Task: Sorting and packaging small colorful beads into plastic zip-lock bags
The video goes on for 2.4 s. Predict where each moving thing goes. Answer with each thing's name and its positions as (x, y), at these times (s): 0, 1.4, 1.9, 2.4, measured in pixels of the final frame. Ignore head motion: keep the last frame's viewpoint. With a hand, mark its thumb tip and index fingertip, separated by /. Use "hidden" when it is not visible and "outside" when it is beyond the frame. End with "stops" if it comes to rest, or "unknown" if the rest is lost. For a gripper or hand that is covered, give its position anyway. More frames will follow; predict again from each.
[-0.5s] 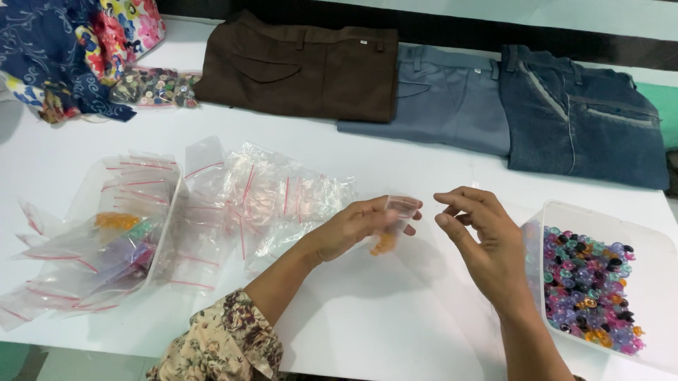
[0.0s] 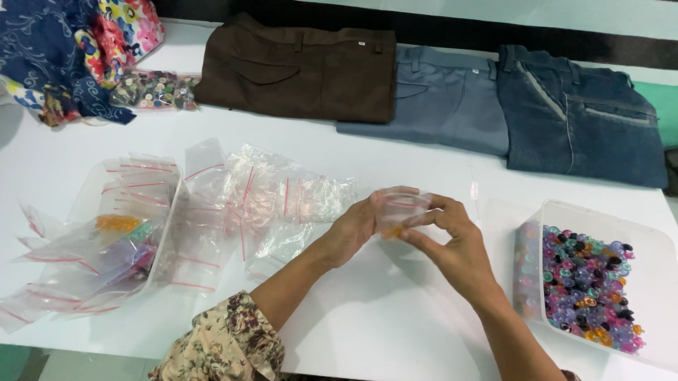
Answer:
small zip-lock bag with orange beads: (400, 215) (418, 201) (415, 210) (411, 213)
left hand: (381, 190)/(423, 192) (408, 219)/(403, 214) (407, 224)/(403, 222) (410, 226)/(408, 209)
right hand: (401, 238)/(409, 226) (410, 218)/(412, 216) (420, 215)/(422, 212) (416, 221)/(415, 214)

